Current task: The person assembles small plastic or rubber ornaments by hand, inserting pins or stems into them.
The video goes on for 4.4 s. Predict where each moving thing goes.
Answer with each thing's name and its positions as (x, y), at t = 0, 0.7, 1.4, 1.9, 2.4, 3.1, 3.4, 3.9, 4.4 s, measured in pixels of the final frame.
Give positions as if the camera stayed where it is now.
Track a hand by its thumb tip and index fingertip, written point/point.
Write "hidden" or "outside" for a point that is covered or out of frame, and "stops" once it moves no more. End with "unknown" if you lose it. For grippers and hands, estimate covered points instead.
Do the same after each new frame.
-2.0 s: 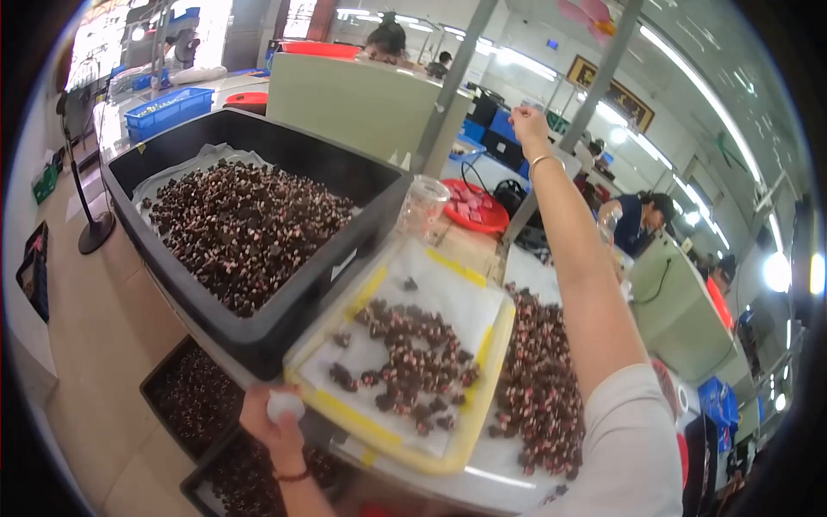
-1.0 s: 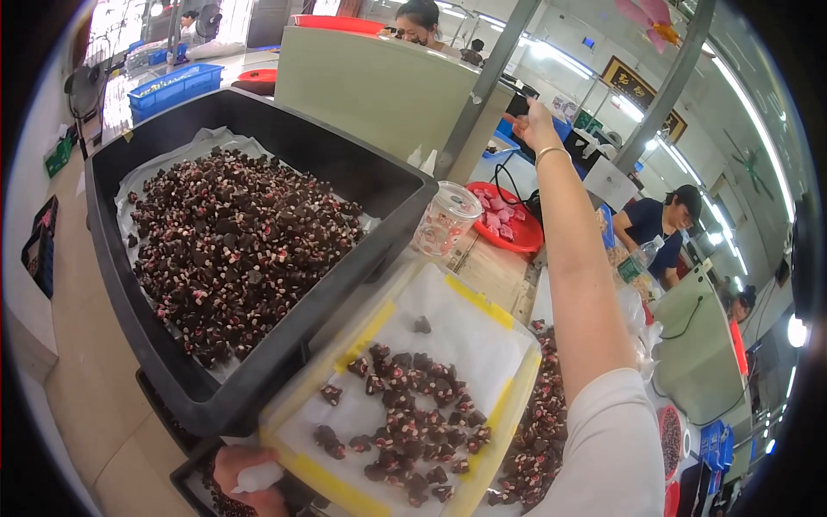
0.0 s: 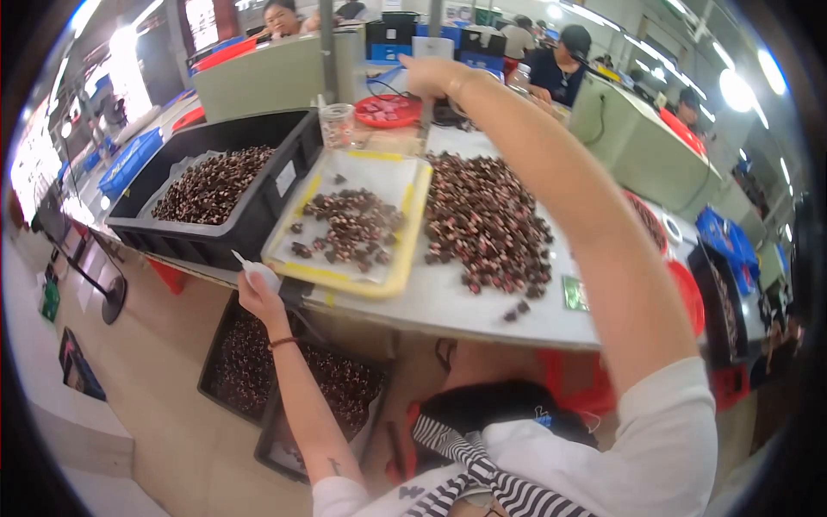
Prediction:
white squeeze glue bottle: (261, 275) (449, 318) (641, 350) (637, 298) (626, 309) (632, 315) (626, 309) (627, 295) (631, 292)
left hand: (255, 272)/(261, 270) (451, 317)/(455, 306) (645, 348)/(636, 328) (562, 337)/(560, 318) (542, 321)/(544, 294) (588, 307)/(594, 294) (586, 310)/(589, 288) (535, 324)/(534, 298) (535, 322)/(535, 296)
right hand: (413, 87)/(400, 60) (609, 493)/(614, 486) (637, 364)/(644, 334) (630, 307)/(629, 294) (622, 319)/(628, 304) (627, 321)/(628, 309) (622, 318)/(626, 301) (637, 301)/(629, 280) (641, 295)/(628, 278)

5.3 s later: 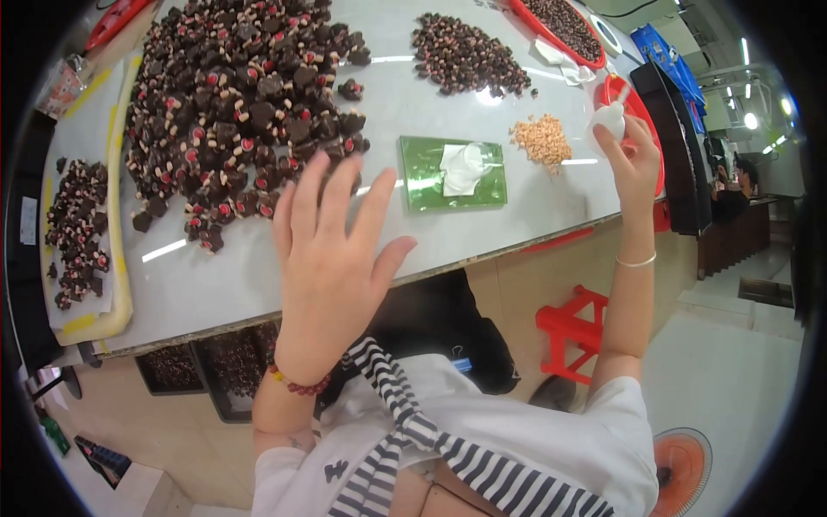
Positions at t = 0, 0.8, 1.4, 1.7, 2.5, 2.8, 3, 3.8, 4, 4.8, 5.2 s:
brown figurine with red spot: hidden hidden (456, 302) hidden hidden hidden hidden (427, 324) (422, 324) (421, 305) (425, 323)
tiny beige peg: hidden hidden hidden hidden hidden (471, 313) (481, 324) hidden hidden hidden (510, 311)
left hand: (395, 235)/(381, 183) (364, 201)/(363, 192) (481, 309)/(483, 299) (458, 287)/(465, 302) (447, 319)/(450, 329) (458, 326)/(463, 325) (468, 321)/(473, 315) (476, 341)/(467, 328) (471, 342)/(462, 326) (442, 324)/(457, 293) (420, 332)/(440, 308)
right hand: (601, 134)/(607, 116) (566, 176)/(569, 170) (489, 319)/(497, 307) (461, 319)/(462, 304) (464, 308)/(465, 291) (469, 312)/(475, 300) (477, 315)/(489, 309) (474, 335)/(490, 326) (462, 341)/(484, 328) (503, 164)/(507, 153) (516, 304)/(514, 302)

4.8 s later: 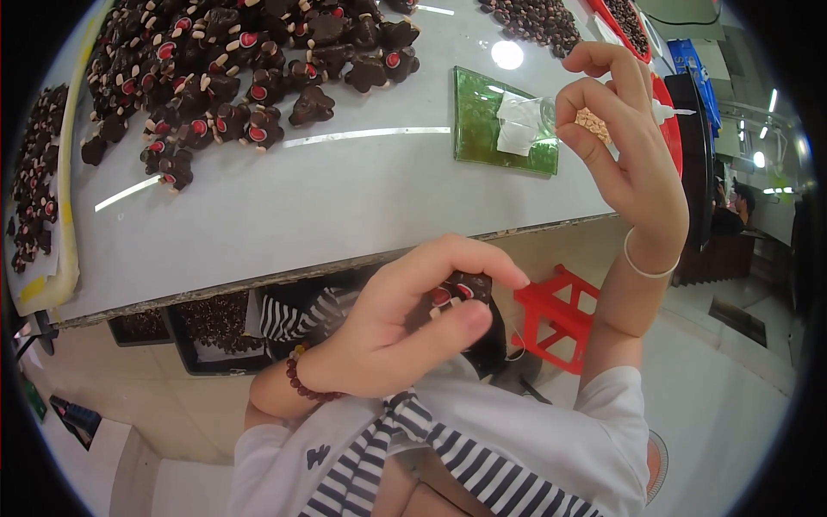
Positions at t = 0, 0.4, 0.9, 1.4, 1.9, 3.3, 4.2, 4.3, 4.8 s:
brown figurine with red spot: (463, 292) (465, 316) (478, 320) (482, 284) (478, 310) (514, 308) (459, 278) (453, 275) (450, 306)
tiny beige peg: hidden (573, 313) (574, 293) (570, 306) (577, 313) (535, 310) hidden hidden hidden
small brown limb piece: hidden hidden hidden hidden hidden hidden (510, 289) (504, 320) (544, 251)
left hand: (496, 323)/(507, 279) (457, 328)/(486, 297) (465, 297)/(486, 298) (480, 301)/(493, 255) (486, 294)/(493, 276) (514, 333)/(521, 287) (465, 293)/(483, 267) (477, 300)/(504, 277) (456, 315)/(492, 308)
right hand: (569, 130)/(578, 120) (586, 307)/(574, 301) (583, 298)/(567, 291) (580, 311)/(573, 307) (587, 315)/(584, 318) (533, 310)/(549, 301) (528, 279)/(536, 260) (503, 327)/(510, 303) (502, 317)/(518, 302)

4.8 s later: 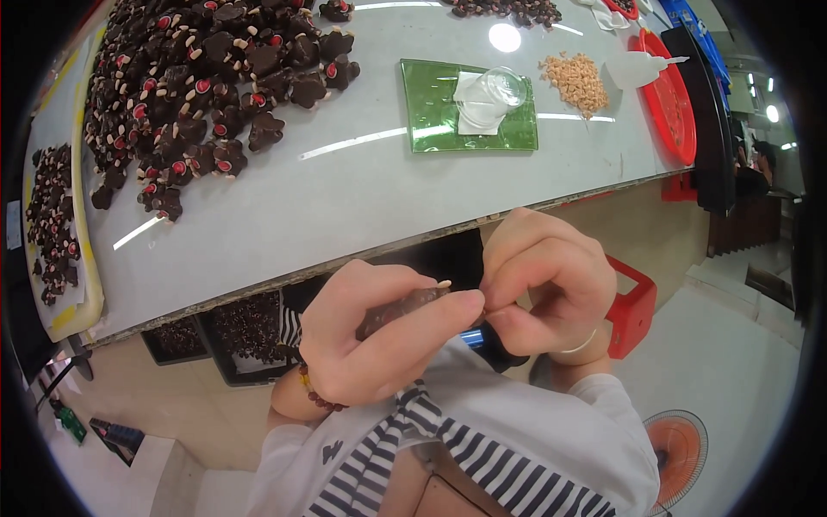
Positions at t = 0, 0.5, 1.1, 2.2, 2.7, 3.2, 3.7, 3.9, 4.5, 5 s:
brown figurine with red spot: (424, 299) (419, 282) (396, 297) (465, 314) (55, 256) hidden hidden hidden hidden hidden
brown figurine with red spot: hidden hidden hidden hidden hidden hidden hidden (430, 301) (442, 302) (451, 303)
small brown limb piece: (517, 233) (547, 160) (523, 97) (491, 302) hidden hidden hidden hidden hidden hidden
tiny beige peg: hidden hidden hidden hidden hidden hidden (586, 115) (575, 146) (483, 334) hidden
left hand: (436, 308)/(462, 298) (417, 296)/(428, 247) (393, 331)/(403, 269) (479, 334)/(486, 286) (66, 203)/(55, 196) (404, 332)/(434, 328) (432, 309)/(476, 332) (456, 301)/(470, 300) (478, 327)/(479, 338) (465, 309)/(480, 307)
right hand: (484, 307)/(493, 290) (536, 172)/(549, 163) (536, 112)/(540, 110) (487, 308)/(495, 313) (552, 240)/(559, 239) (609, 149)/(618, 140) (606, 136)/(607, 131) (549, 246)/(556, 239) (474, 359)/(491, 308) (513, 261)/(520, 248)

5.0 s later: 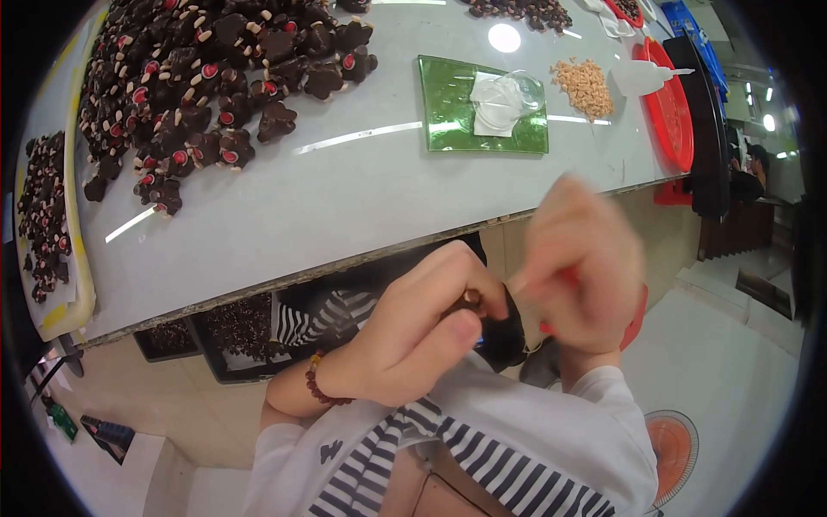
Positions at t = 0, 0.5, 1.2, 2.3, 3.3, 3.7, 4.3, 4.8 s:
brown figurine with red spot: (465, 305) (452, 305) (462, 334) (441, 351) (439, 311) (459, 296) (439, 289) (420, 310)
small brown limb piece: hidden hidden hidden hidden (504, 327) (509, 317) (535, 184) (541, 98)
left hand: (481, 312)/(492, 309) (441, 316)/(483, 298) (418, 311)/(462, 306) (408, 342)/(469, 333) (459, 326)/(487, 308) (486, 320)/(501, 307) (485, 319)/(475, 286) (412, 335)/(422, 267)
right hand: (527, 264)/(539, 252) (551, 102)/(556, 93) (503, 341)/(524, 314) (622, 48)/(620, 46) (512, 336)/(542, 302) (508, 317)/(521, 306) (505, 282)/(516, 273) (558, 110)/(560, 111)

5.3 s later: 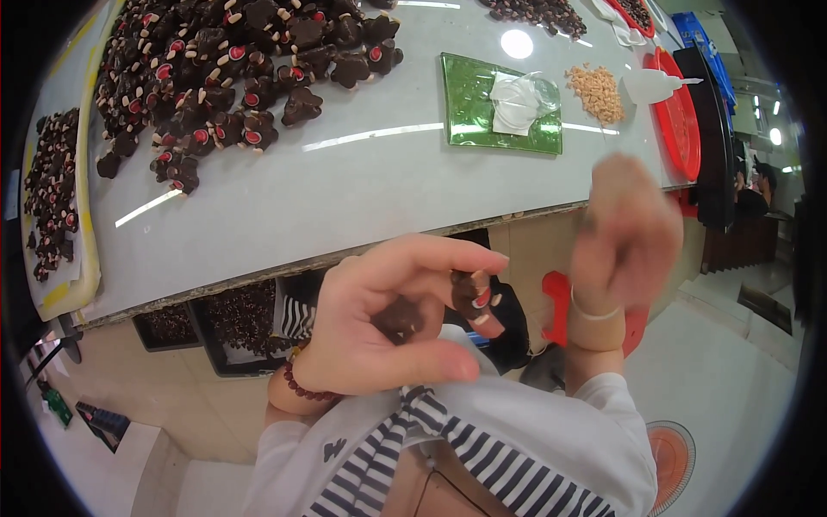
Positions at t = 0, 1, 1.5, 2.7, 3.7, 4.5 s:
brown figurine with red spot: (472, 295) (477, 317) hidden hidden hidden hidden
brown figurine with red spot: (398, 318) hidden hidden (474, 338) (511, 319) (486, 328)
small brown limb piece: (585, 224) (504, 318) hidden hidden hidden hidden
tiny beige peg: hidden hidden (611, 130) (541, 106) (552, 327) hidden
left hand: (471, 356)/(480, 246) (472, 362)/(457, 313) (40, 235)/(36, 219) (470, 357)/(501, 338) (516, 355)/(504, 297) (492, 348)/(489, 301)
right hand: (567, 214)/(586, 203) (520, 305)/(531, 308) (621, 138)/(625, 128) (558, 97)/(568, 91) (551, 320)/(554, 321) (655, 182)/(655, 172)

